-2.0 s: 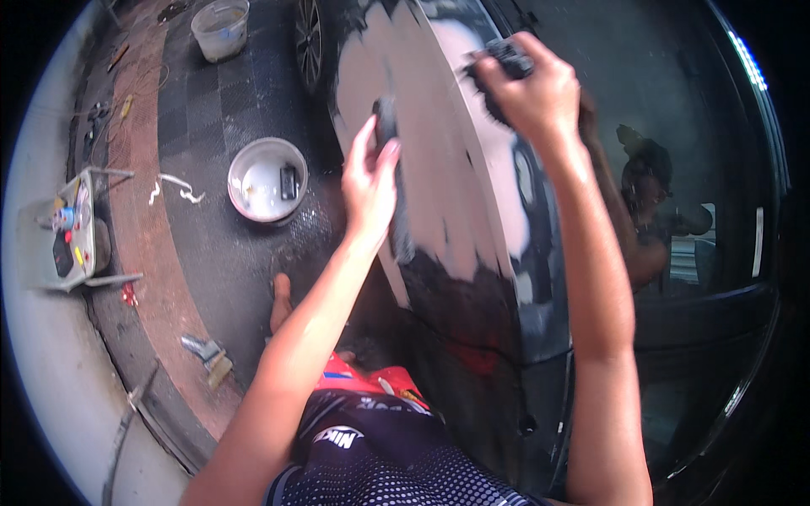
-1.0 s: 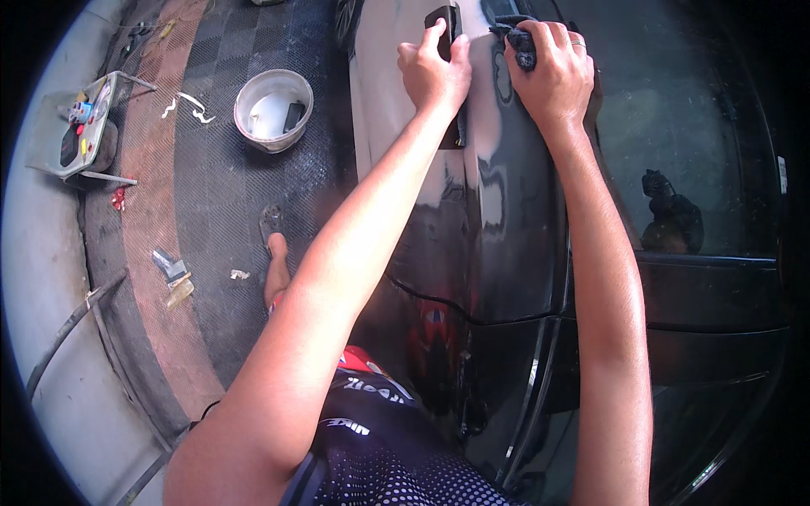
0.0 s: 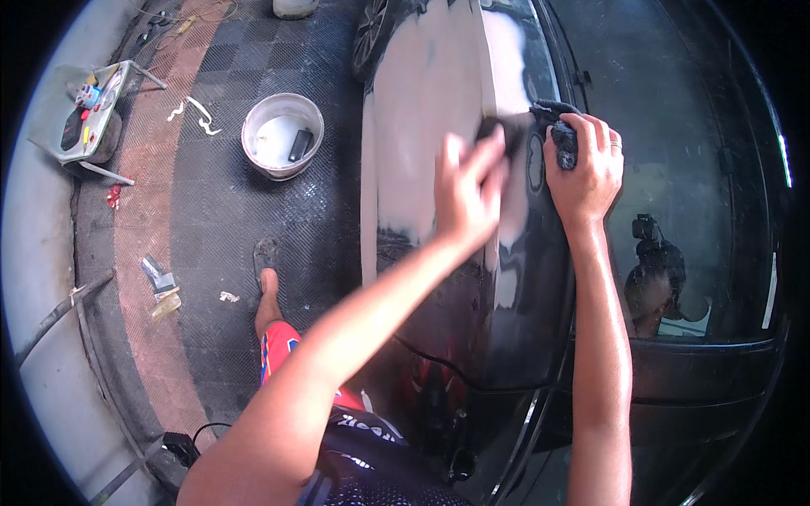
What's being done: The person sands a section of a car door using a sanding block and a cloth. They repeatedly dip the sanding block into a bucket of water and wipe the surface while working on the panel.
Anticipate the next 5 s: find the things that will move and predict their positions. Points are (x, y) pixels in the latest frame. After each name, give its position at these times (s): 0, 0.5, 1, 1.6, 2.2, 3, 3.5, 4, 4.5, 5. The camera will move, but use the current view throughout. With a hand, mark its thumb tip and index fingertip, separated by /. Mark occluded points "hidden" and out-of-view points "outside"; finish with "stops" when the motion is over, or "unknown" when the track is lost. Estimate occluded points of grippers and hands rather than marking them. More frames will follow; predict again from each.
long black sanding block: (489, 187) (480, 111) (464, 50) (467, 36) (481, 104) (477, 107) (486, 260) (453, 23) (492, 228) (460, 34)
dark grey cloth: (559, 133) (561, 143) (559, 141) (557, 139) (563, 157) (560, 126) (558, 131) (547, 131) (556, 136) (549, 125)
left hand: (498, 164)/(496, 133) (489, 93)/(483, 67) (479, 33)/(469, 15) (483, 21)/(470, 8) (493, 69)/(485, 49) (493, 81)/(477, 65) (500, 238)/(495, 205) outside (510, 214)/(507, 177) (471, 6)/outside
right hand: (553, 136)/(566, 113) (558, 150)/(569, 123) (557, 155)/(568, 129) (555, 155)/(566, 128) (559, 161)/(569, 136) (549, 127)/(562, 108) (550, 137)/(561, 115) (542, 141)/(554, 111) (551, 149)/(562, 121) (545, 138)/(556, 110)

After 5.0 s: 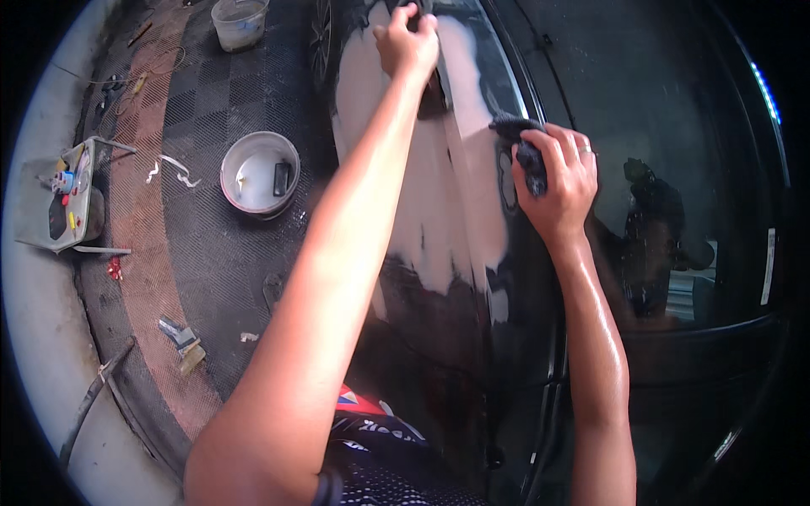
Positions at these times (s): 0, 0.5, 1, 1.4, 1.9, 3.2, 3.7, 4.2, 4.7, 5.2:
long black sanding block: (425, 57) (460, 135) (479, 258) (421, 52) (477, 254) (454, 129) (420, 38) (471, 214) (480, 235) (418, 51)
dark grey cloth: (526, 152) (536, 172) (539, 161) (530, 160) (536, 157) (533, 154) (531, 163) (538, 165) (540, 164) (529, 154)
left hand: (431, 25)/(414, 13) (471, 101)/(455, 78) (491, 214)/(480, 186) (428, 18)/(407, 7) (489, 225)/(477, 199) (456, 98)/(440, 77) (421, 4)/outside (487, 195)/(480, 166) (487, 200)/(479, 170) (423, 17)/(407, 9)
right hand: (525, 164)/(532, 138) (532, 180)/(539, 152) (536, 169)/(543, 145) (529, 170)/(536, 143) (527, 153)/(536, 136) (526, 157)/(533, 135) (525, 160)/(531, 139) (534, 162)/(540, 145) (532, 172)/(540, 150) (528, 160)/(531, 140)

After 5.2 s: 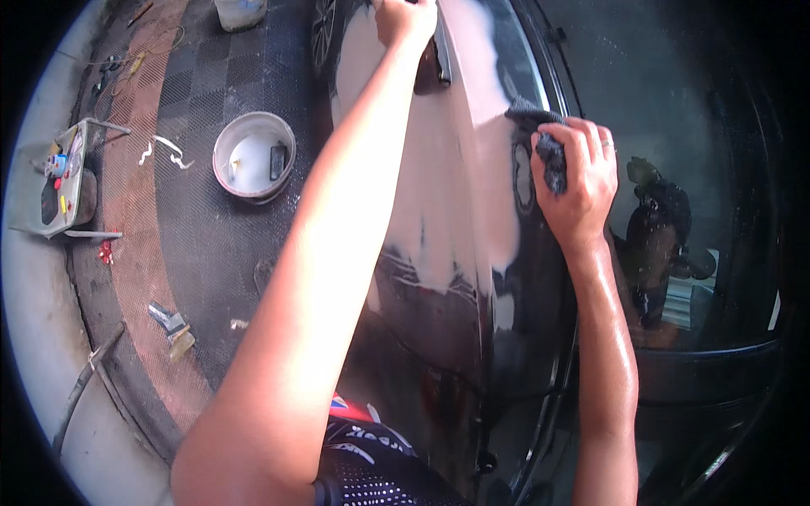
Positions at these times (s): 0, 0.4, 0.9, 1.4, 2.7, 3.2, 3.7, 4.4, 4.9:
long black sanding block: (428, 32) (481, 286) (372, 57) (97, 367) (227, 156) (89, 278) (135, 207) (344, 125) (421, 166)
dark grey cloth: (545, 147) (555, 162) (548, 156) (461, 130) (316, 117) (485, 170) (343, 32) (527, 270) (535, 282)
left hand: outside (500, 263)/(494, 232) (366, 20)/(353, 12) (104, 339)/(98, 328) (229, 117)/(240, 119) (92, 249)/(90, 246) (139, 182)/(142, 167) (351, 78)/(342, 69) (424, 131)/(401, 100)
right hand: (543, 153)/(550, 131) (551, 161)/(557, 142) (542, 172)/(554, 139) (459, 144)/(460, 106) (297, 95)/(319, 107) (477, 174)/(496, 144) (343, 47)/(359, 26) (511, 287)/(539, 253) (522, 290)/(542, 259)

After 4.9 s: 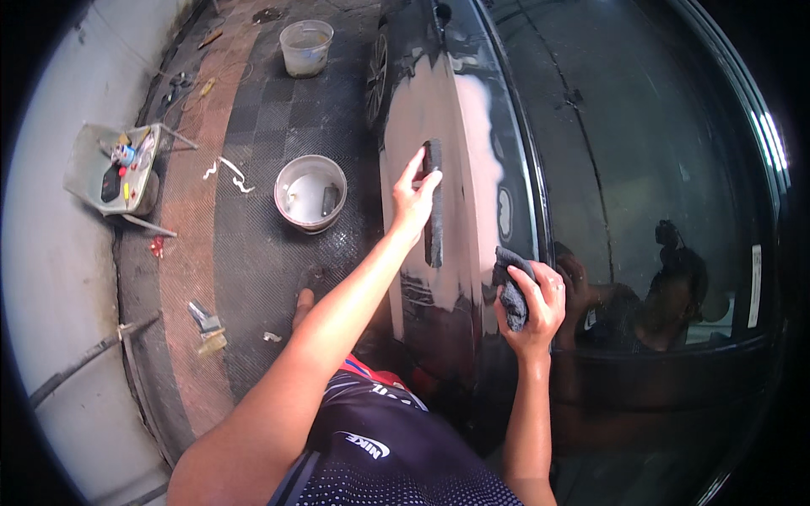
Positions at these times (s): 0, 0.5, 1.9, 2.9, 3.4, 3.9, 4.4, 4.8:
long black sanding block: (433, 204) (221, 306) (203, 280) (202, 280) (331, 298) (352, 263) (264, 224) (220, 220)
dark grey cloth: (511, 288) (459, 162) (424, 247) (435, 326) (397, 341) (371, 305) (379, 196) (426, 173)
left hand: (435, 175)/(419, 151) (222, 286)/(211, 274) (213, 262)/(216, 252) (206, 256)/(205, 243) (326, 269)/(324, 248) (354, 286)/(369, 255) (271, 226)/(273, 195) (225, 217)/(225, 192)
right hand: (503, 297)/(514, 268) (465, 170)/(465, 147) (409, 259)/(475, 240) (421, 334)/(484, 319) (423, 320)/(411, 302) (373, 271)/(370, 276) (371, 206)/(415, 172) (419, 189)/(461, 146)

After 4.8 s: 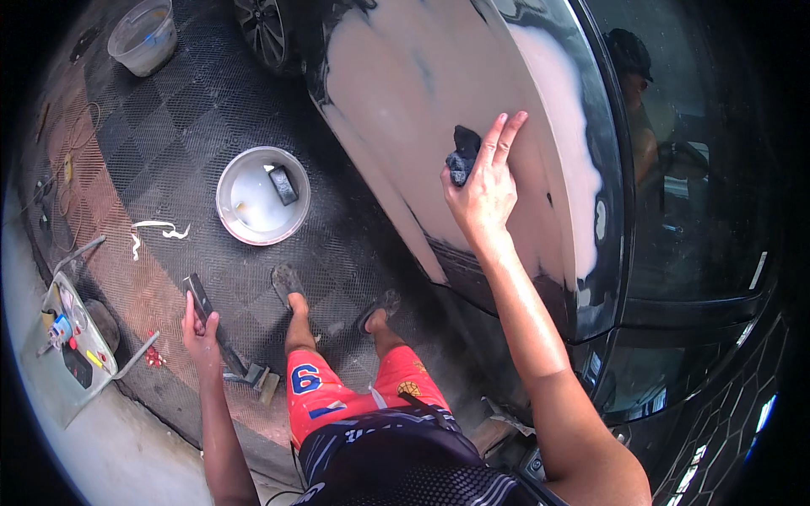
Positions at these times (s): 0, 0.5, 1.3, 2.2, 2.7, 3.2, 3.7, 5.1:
long black sanding block: (215, 325) (247, 321) (338, 253) (541, 187) (507, 123) (488, 102) (496, 118) (495, 134)
dark grey cloth: (462, 154) (402, 247) (391, 287) (611, 277) stops
left hand: (216, 317)/(190, 292) (240, 309)/(217, 288) (327, 244)/(318, 224) (553, 165)/(548, 137) (529, 110)/(508, 75) (509, 74)/(474, 45) (515, 90)/(483, 64) (507, 105)/(479, 82)
right hand: (451, 171)/(508, 115) (416, 220)/(403, 206) (373, 266)/(374, 261) (598, 289)/(617, 266) stops

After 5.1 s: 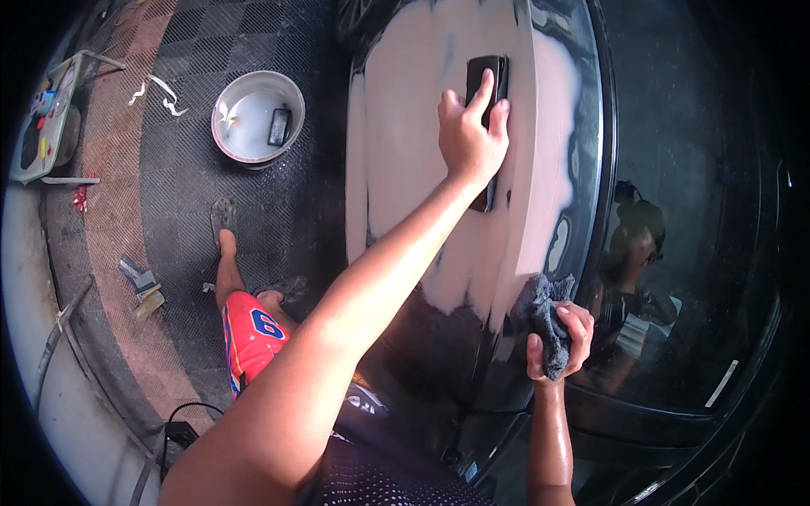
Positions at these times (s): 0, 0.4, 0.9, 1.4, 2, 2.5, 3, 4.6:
long black sanding block: (483, 133) (498, 148) (493, 96) (499, 124) (484, 121) (492, 190) (476, 82) (270, 100)
dark grey cloth: (544, 323) (547, 325) (544, 324) (545, 326) (547, 323) (547, 325) (545, 322) (242, 92)
left hand: (507, 112)/(491, 80) (515, 107)/(501, 73) (518, 76)/(502, 45) (518, 87)/(504, 54) (503, 105)/(489, 72) (515, 155)/(506, 117) (495, 56)/(480, 29) (252, 95)/(268, 103)
right hand: (529, 335)/(563, 310) (529, 337)/(562, 314) (529, 338)/(561, 316) (528, 340)/(560, 317) (529, 337)/(562, 312) (529, 338)/(562, 311) (530, 328)/(562, 306) (246, 74)/(249, 83)

